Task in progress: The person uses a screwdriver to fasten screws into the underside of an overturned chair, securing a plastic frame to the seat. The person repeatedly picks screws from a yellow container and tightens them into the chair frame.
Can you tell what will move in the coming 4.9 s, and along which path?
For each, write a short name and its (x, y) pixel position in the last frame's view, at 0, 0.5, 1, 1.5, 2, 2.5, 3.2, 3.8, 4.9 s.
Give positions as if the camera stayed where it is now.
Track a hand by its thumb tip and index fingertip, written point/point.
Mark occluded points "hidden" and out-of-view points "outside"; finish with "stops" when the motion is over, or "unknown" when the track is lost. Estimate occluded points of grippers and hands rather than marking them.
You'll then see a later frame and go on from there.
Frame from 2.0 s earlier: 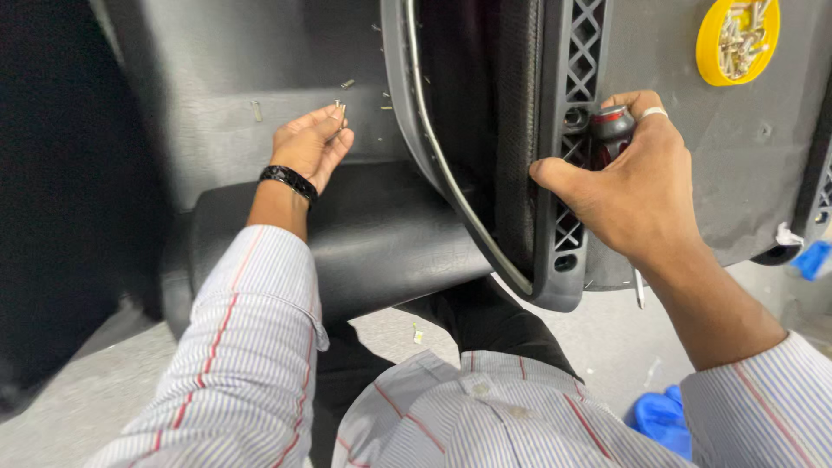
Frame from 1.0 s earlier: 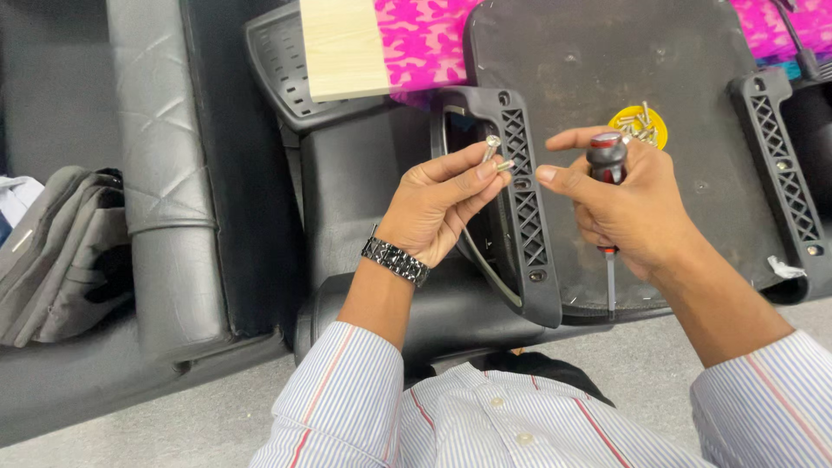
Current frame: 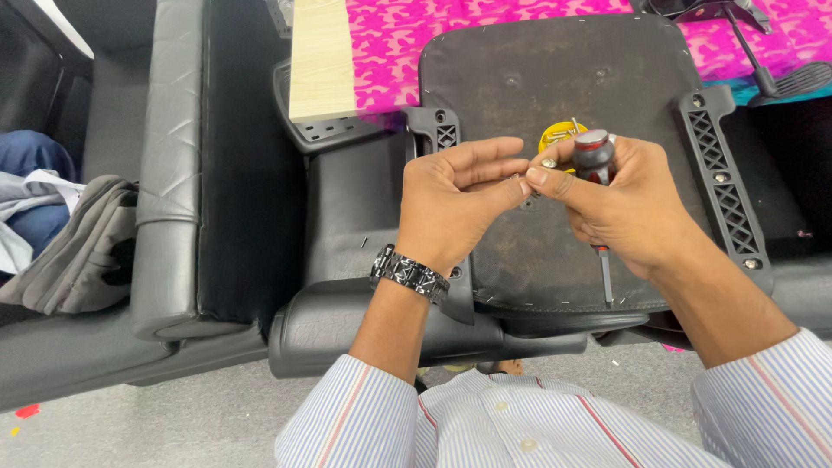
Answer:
red and black screwdriver: (597, 205) (609, 201) (621, 224) (630, 195) (615, 177) (602, 173) stops
silver screw: (549, 164) (562, 149) (567, 185) (581, 181) (574, 156) hidden hidden hidden hidden
silver screw: (530, 195) (533, 155) (540, 182) (539, 168) hidden hidden hidden hidden hidden
left hand: (522, 184)/(512, 145) (534, 154)/(454, 27) (543, 188)/(475, 92) (533, 154)/(496, 111) (527, 140)/(512, 114) (522, 146)/(527, 133) (531, 150)/(519, 147) (526, 153)/(522, 137) (553, 78)/(558, 68)
right hand: (538, 174)/(541, 175) (553, 156)/(554, 154) (559, 195)/(575, 195) (579, 173)/(592, 169) (576, 148)/(582, 150) (561, 151)/(572, 144) (562, 153)/(570, 146) (558, 154)/(567, 146) (555, 154)/(564, 147)

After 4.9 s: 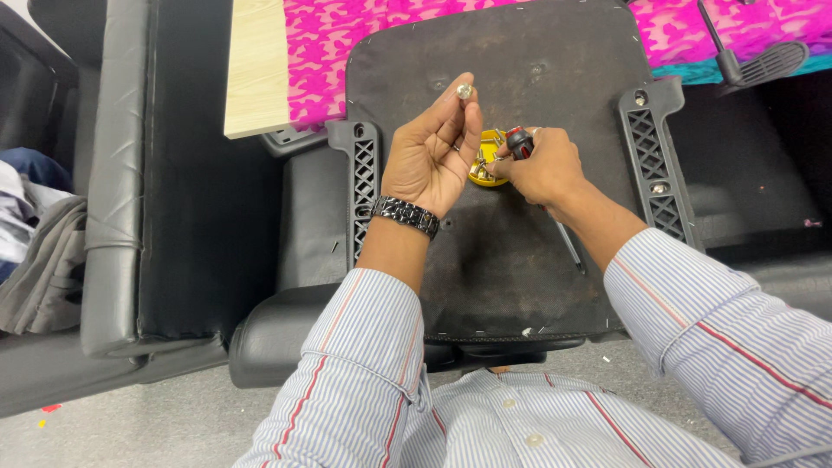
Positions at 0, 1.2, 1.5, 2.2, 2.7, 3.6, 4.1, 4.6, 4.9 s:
red and black screwdriver: (541, 190) (541, 187) (540, 187) (527, 182) (515, 233) (475, 249) (439, 247) (428, 224) (429, 221)
silver screw: (464, 91) (442, 77) (438, 77) (427, 140) (355, 254) (379, 287) (387, 291) (385, 288) (379, 287)
left hand: (450, 96)/(466, 80) (426, 84)/(434, 81) (421, 80)/(429, 80) (425, 142)/(423, 134) (356, 259)/(352, 249) (378, 294)/(354, 247) (382, 296)/(376, 290) (392, 292)/(380, 281) (385, 290)/(373, 280)
right hand: (491, 170)/(504, 160) (490, 169)/(506, 153) (488, 168)/(505, 152) (472, 146)/(476, 137) (465, 199)/(468, 197) (427, 225)/(433, 216) (425, 224)/(438, 179) (414, 207)/(438, 150) (416, 205)/(440, 149)

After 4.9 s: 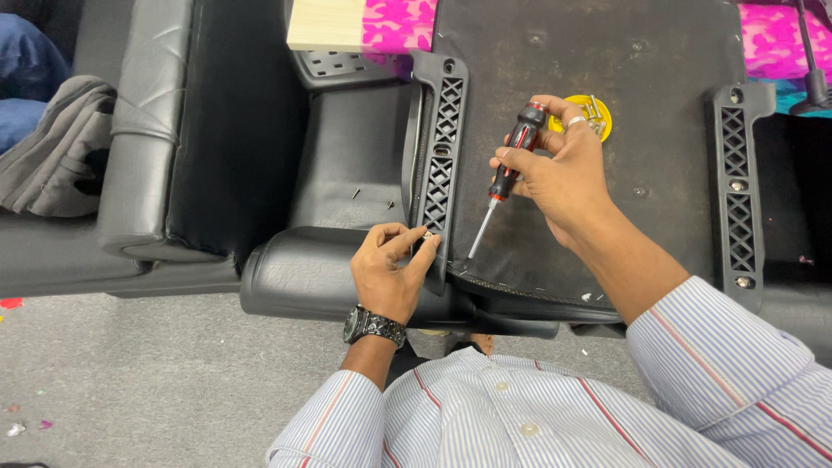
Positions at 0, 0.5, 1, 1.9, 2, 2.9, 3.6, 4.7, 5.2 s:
red and black screwdriver: (506, 174) (506, 175) (501, 155) (458, 160) (455, 163) (437, 189) (435, 189) (526, 199) (521, 153)
black plastic armrest frame: (442, 151) (442, 151) (442, 151) (442, 151) (442, 151) (442, 151) (442, 151) (454, 152) (473, 127)
silver screw: (428, 235) (426, 239) (431, 237) (429, 237) (429, 237) (426, 236) (426, 235) (376, 222) (397, 186)
left hand: (435, 239)/(422, 228) (426, 242)/(416, 228) (440, 241)/(425, 225) (439, 242)/(426, 225) (439, 243)/(426, 226) (443, 241)/(425, 225) (443, 239)/(422, 220) (387, 222)/(378, 216) (405, 190)/(401, 188)
right hand: (502, 153)/(535, 102) (502, 153)/(533, 103) (500, 135)/(544, 80) (444, 165)/(482, 96) (440, 168)/(477, 99) (427, 213)/(436, 149) (426, 200)/(431, 134) (451, 202)/(481, 147) (479, 156)/(515, 105)

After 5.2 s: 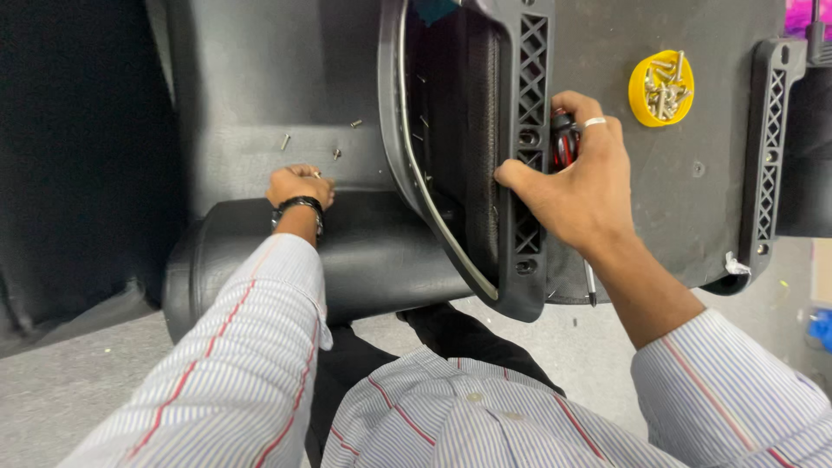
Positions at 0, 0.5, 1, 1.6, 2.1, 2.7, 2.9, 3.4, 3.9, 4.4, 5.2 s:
red and black screwdriver: (569, 175) (611, 156) (607, 147) (627, 163) (620, 154) (632, 136) (645, 143) (669, 189) (652, 137) (615, 152) (566, 172)
black plastic armrest frame: (529, 138) (590, 138) (597, 144) (616, 155) (608, 146) (618, 136) (631, 138) (643, 161) (603, 127) (486, 107) (450, 165)
handful of silver screws: hidden (418, 79) (418, 79) (418, 79) (418, 79) (432, 87) (437, 90) (448, 96) outside hidden hidden
left hand: (329, 180)/(322, 177) (373, 118)/(371, 115) (440, 42)/(433, 41) (444, 75)/(442, 60) (448, 97)/(450, 96) (451, 103)/(450, 92) (442, 105)/(442, 99) (455, 69)/(471, 87) outside (712, 92)/(686, 77) (487, 216)/(408, 157)
right hand: (505, 171)/(561, 103) (559, 155)/(610, 102) (560, 156)/(634, 105) (575, 174)/(648, 129) (571, 163)/(649, 115) (582, 152)/(663, 99) (592, 153)/(671, 104) (608, 169)/(687, 127) (575, 149)/(665, 90) (471, 203)/(503, 164) (535, 186)/(552, 142)

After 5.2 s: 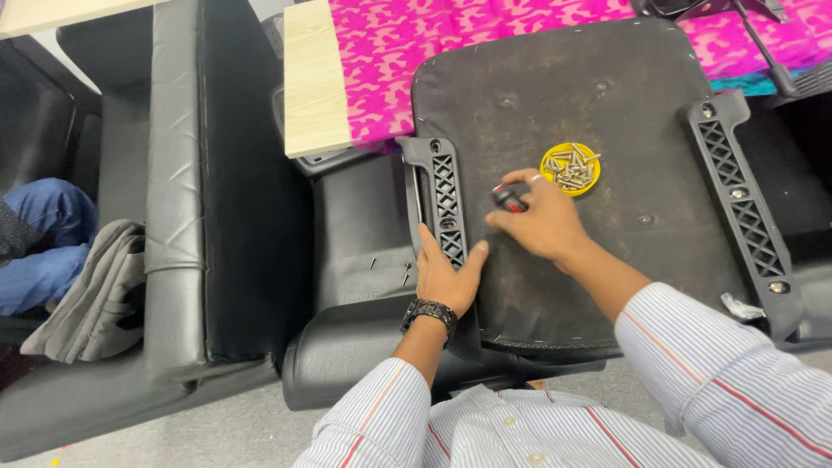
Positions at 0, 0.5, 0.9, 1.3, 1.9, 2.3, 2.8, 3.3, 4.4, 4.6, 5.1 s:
red and black screwdriver: (520, 204) (592, 163) (625, 174) (625, 172) (600, 169) (595, 159) (619, 161) (616, 161) (480, 260) (472, 279) (468, 280)
black plastic armrest frame: (449, 224) (448, 223) (446, 225) (448, 224) (446, 222) (448, 226) (446, 223) (448, 219) (444, 215) (438, 224) (424, 234)
silver screw: hidden hidden hidden hidden hidden hidden (572, 135) (567, 131) (453, 289) (454, 296) (451, 297)
left hand: (478, 252)/(416, 227) (481, 258)/(420, 221) (480, 258)/(419, 223) (480, 258)/(420, 223) (478, 258)/(419, 221) (481, 262)/(420, 224) (474, 264)/(421, 231) (475, 269)/(422, 236) (485, 304)/(432, 282) (485, 316)/(431, 284) (485, 329)/(429, 291)
right hand: (491, 222)/(507, 186) (568, 168)/(572, 142) (584, 142)/(590, 133) (577, 156)/(584, 142) (555, 181)/(554, 156) (558, 170)/(559, 145) (557, 142)/(571, 133) (548, 144)/(566, 132) (461, 288)/(466, 272) (457, 303)/(465, 287) (455, 308)/(463, 286)

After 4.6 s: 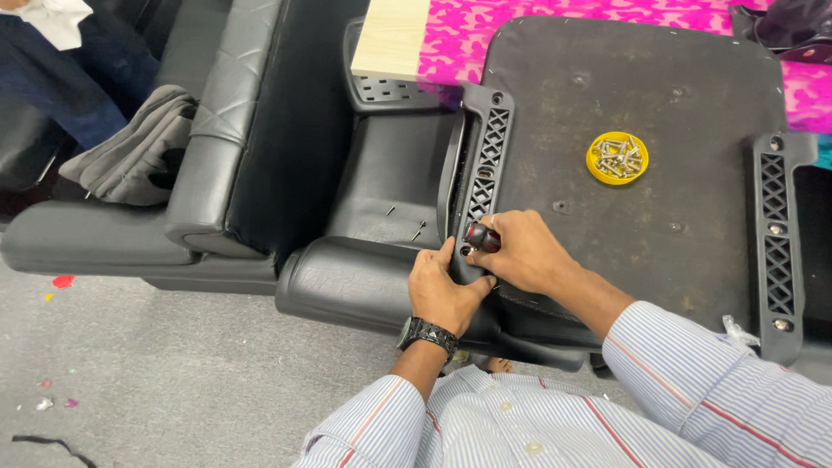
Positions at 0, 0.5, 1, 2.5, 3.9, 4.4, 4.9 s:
red and black screwdriver: (494, 242) (489, 242) (488, 242) (536, 195) (513, 197) (512, 201) (537, 203)
black plastic armrest frame: (485, 172) (469, 176) stops
left hand: (492, 282)/(451, 237) (488, 294)/(447, 243) (487, 294)/(452, 244) (471, 259)/(465, 248) (475, 262)/(466, 248) stops
right hand: (471, 259)/(484, 248) (467, 264)/(482, 247) (463, 268)/(480, 245) (533, 171)/(589, 122) (503, 179)/(554, 127) (503, 186)/(558, 133) (533, 182)/(593, 135)

